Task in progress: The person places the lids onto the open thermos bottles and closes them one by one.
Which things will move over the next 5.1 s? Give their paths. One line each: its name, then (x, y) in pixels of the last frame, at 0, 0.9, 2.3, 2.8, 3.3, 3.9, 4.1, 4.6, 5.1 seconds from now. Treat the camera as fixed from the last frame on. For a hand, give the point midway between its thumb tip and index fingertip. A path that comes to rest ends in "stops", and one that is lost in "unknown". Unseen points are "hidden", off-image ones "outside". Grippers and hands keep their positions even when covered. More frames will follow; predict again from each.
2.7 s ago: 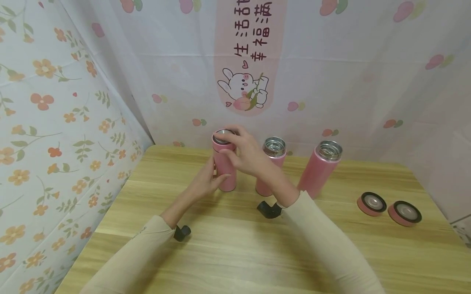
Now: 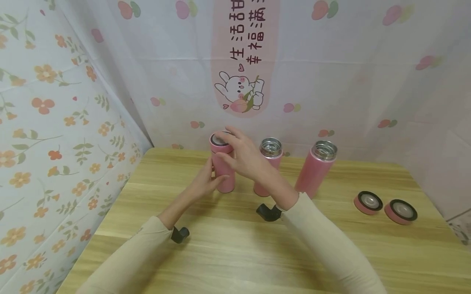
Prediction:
pink thermos lid with silver top: (369, 203) (369, 203) (369, 203) (369, 203) (369, 203) (367, 201) (366, 201) (365, 202) (357, 204)
left hand: (226, 162) (215, 184) (258, 175) (264, 171) (268, 168) stops
right hand: (219, 144) (256, 142) (355, 138) (365, 161) (357, 188) (357, 200) (359, 202) (360, 204) (351, 206)

